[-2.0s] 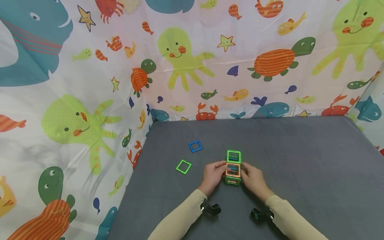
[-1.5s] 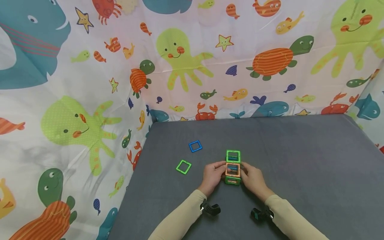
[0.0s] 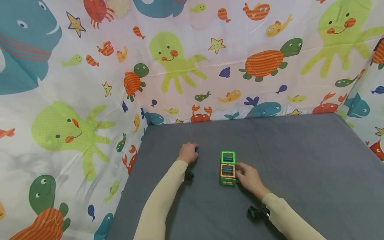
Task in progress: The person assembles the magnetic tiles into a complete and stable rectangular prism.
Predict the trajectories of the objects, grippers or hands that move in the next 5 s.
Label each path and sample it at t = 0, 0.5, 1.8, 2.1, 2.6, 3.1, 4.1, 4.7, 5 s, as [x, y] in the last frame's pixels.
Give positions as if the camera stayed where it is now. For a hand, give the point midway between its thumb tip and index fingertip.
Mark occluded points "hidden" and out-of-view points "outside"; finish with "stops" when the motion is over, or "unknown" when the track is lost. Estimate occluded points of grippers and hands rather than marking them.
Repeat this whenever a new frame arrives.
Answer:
blue square magnetic tile: [196, 150] [196, 151] [212, 158] [215, 159] [220, 158] stops
left hand: [199, 149] [199, 151] [217, 158] [220, 157] stops

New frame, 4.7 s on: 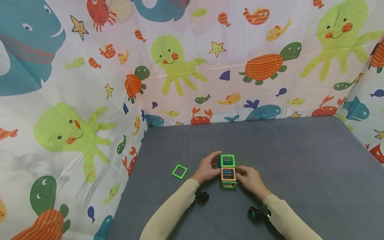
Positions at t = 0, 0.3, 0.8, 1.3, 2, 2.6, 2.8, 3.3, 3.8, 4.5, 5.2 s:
green square magnetic tile: [180, 171] [180, 171] [180, 171] [180, 171] [183, 170] [183, 170] [184, 170] [187, 167] [200, 167] [211, 174] [218, 177]
left hand: [223, 159] [222, 160] [222, 161] [212, 158] [188, 166] [186, 167] [186, 167] [190, 166] [204, 166] [215, 172] [221, 175]

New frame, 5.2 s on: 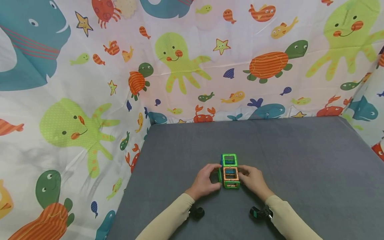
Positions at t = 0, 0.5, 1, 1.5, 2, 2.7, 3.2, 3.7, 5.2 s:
left hand: [222, 174] [223, 172] [222, 167] [221, 166] [223, 165] [224, 166] [224, 169] [225, 168] [222, 159]

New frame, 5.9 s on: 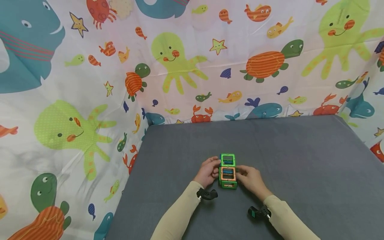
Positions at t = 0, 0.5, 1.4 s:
left hand: [220, 159] [221, 158] [216, 171]

